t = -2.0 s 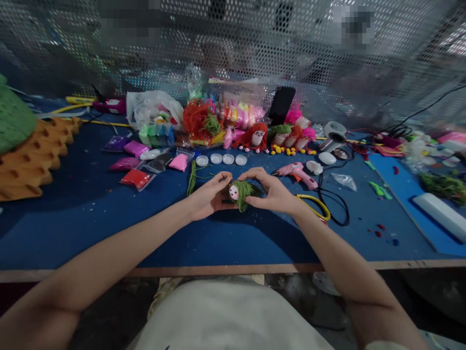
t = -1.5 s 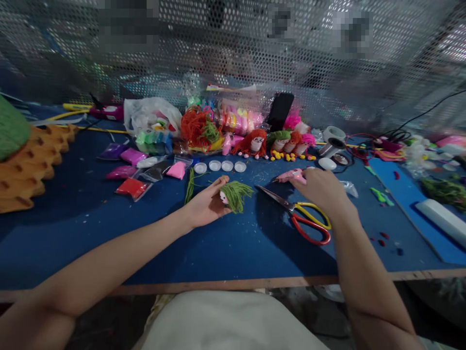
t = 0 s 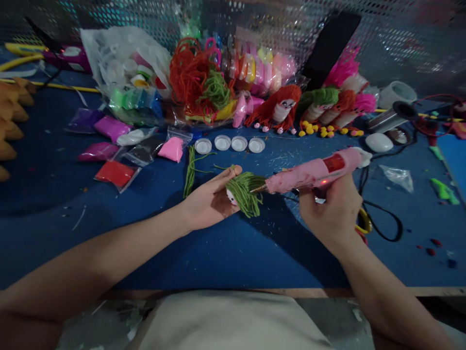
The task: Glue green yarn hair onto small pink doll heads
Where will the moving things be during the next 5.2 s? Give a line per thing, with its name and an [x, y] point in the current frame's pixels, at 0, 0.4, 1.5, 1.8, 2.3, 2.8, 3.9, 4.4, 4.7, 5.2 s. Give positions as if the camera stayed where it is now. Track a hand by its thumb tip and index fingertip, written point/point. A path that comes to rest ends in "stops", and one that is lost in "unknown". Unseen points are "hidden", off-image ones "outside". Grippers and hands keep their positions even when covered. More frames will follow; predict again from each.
small pink doll with green yarn hair: [242, 193] [242, 193] [248, 211] [248, 214] [247, 196] [247, 194] [246, 199] stops
pink hot glue gun: [320, 173] [323, 173] [324, 155] stops
left hand: [235, 170]/[237, 171] [234, 171]/[236, 170] [253, 188]/[253, 187] [252, 190]/[254, 188] [242, 178]/[254, 174] [239, 176]/[252, 172] [243, 178]/[256, 174] stops
right hand: [302, 184]/[312, 185] [309, 183]/[315, 185] [257, 186]/[252, 184] [244, 189]/[244, 189] [278, 193]/[269, 185] [287, 193]/[279, 189] [261, 199]/[256, 202] [262, 199]/[254, 203] [263, 203]/[255, 202] [264, 208]/[256, 204]

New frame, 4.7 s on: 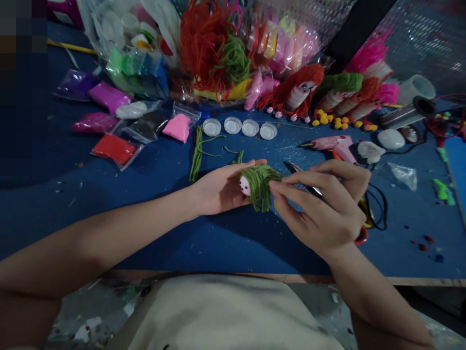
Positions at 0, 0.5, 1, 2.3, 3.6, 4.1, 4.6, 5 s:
small pink doll with green yarn hair: [256, 185] [256, 185] [256, 184] [258, 175] [265, 176] [264, 177] [270, 171] [268, 171]
left hand: [254, 164]/[266, 162] [253, 163]/[267, 162] [253, 163]/[266, 162] [249, 155]/[260, 150] [260, 160]/[265, 153] [258, 158]/[263, 152] [268, 181]/[253, 166] [262, 180]/[253, 163]
right hand: [275, 189]/[270, 188] [274, 195]/[268, 190] [278, 192]/[287, 196] unknown

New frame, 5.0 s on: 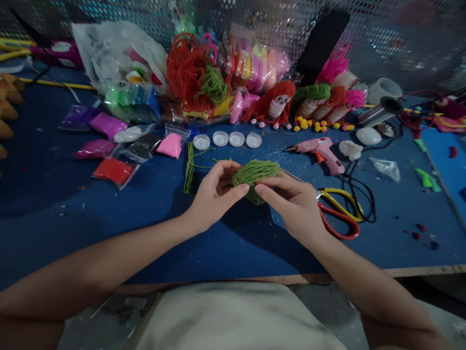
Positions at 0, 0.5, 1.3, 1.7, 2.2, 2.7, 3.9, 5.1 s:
small pink doll with green yarn hair: [253, 178] [255, 179] [251, 182] [247, 175] [233, 163] [225, 159] [209, 169] [212, 172]
left hand: [249, 186]/[241, 172] [252, 184]/[246, 171] [247, 177]/[247, 169] [234, 163]/[241, 164] [218, 154]/[232, 153] [213, 151]/[228, 151] [198, 167]/[213, 167] [200, 169]/[215, 169]

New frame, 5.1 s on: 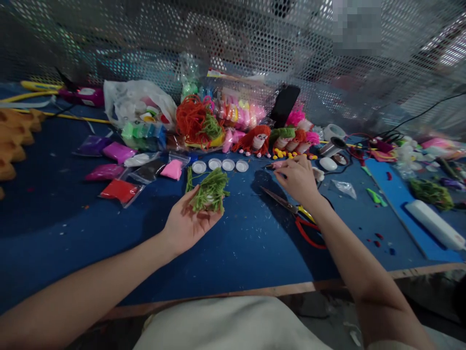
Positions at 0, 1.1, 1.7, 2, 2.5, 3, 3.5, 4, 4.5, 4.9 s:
right hand: [276, 172]/[274, 174] [269, 181]/[267, 184] [273, 173]/[272, 176] [269, 177]/[266, 180] [270, 175]/[268, 174] [267, 176]/[268, 175] [263, 175]/[263, 177] [260, 168]/[260, 170] [258, 164]/[257, 166] [266, 194]/[264, 196]

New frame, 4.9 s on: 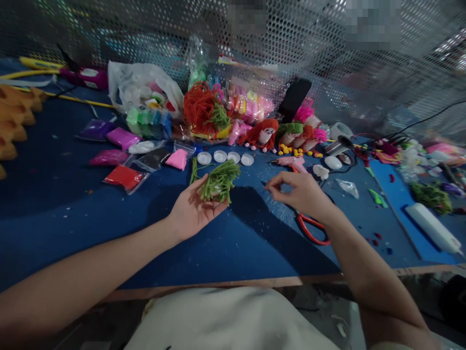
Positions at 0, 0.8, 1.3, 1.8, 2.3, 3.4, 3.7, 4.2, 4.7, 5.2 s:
small pink doll with green yarn hair: [219, 183] [219, 181] [218, 179] [216, 179] [216, 177] [217, 170] stops
left hand: [208, 178]/[220, 179] [208, 177]/[220, 176] [206, 176]/[220, 177] [203, 175]/[216, 176] [202, 173]/[216, 175] [204, 166]/[211, 160] stops
right hand: [271, 187]/[269, 189] [268, 186]/[264, 189] [270, 180]/[264, 182] [292, 178]/[289, 179] [303, 169]/[304, 172] [285, 182]/[279, 195] [331, 164]/[330, 179] [306, 177]/[304, 190] [281, 201]/[277, 205] [279, 195]/[271, 197]

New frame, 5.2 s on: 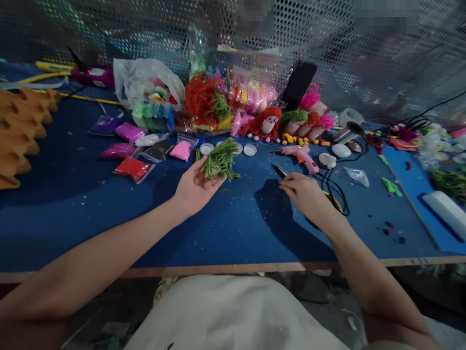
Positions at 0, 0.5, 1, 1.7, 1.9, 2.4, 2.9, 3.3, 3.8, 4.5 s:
left hand: [206, 157]/[212, 152] [207, 156]/[213, 152] [207, 157]/[211, 154] [207, 157]/[211, 154] [207, 156]/[211, 153] [206, 157]/[211, 152] [207, 156]/[211, 153] [207, 156]/[211, 154] [207, 155]/[213, 150] [216, 157]/[219, 158]
right hand: [282, 184]/[275, 187] [293, 168]/[295, 173] [291, 187]/[274, 177] [285, 194]/[276, 191] [283, 191]/[278, 186] [277, 193]/[267, 192] [303, 169]/[294, 167] [314, 185]/[309, 177] [320, 194]/[332, 189] [336, 245]/[322, 233]

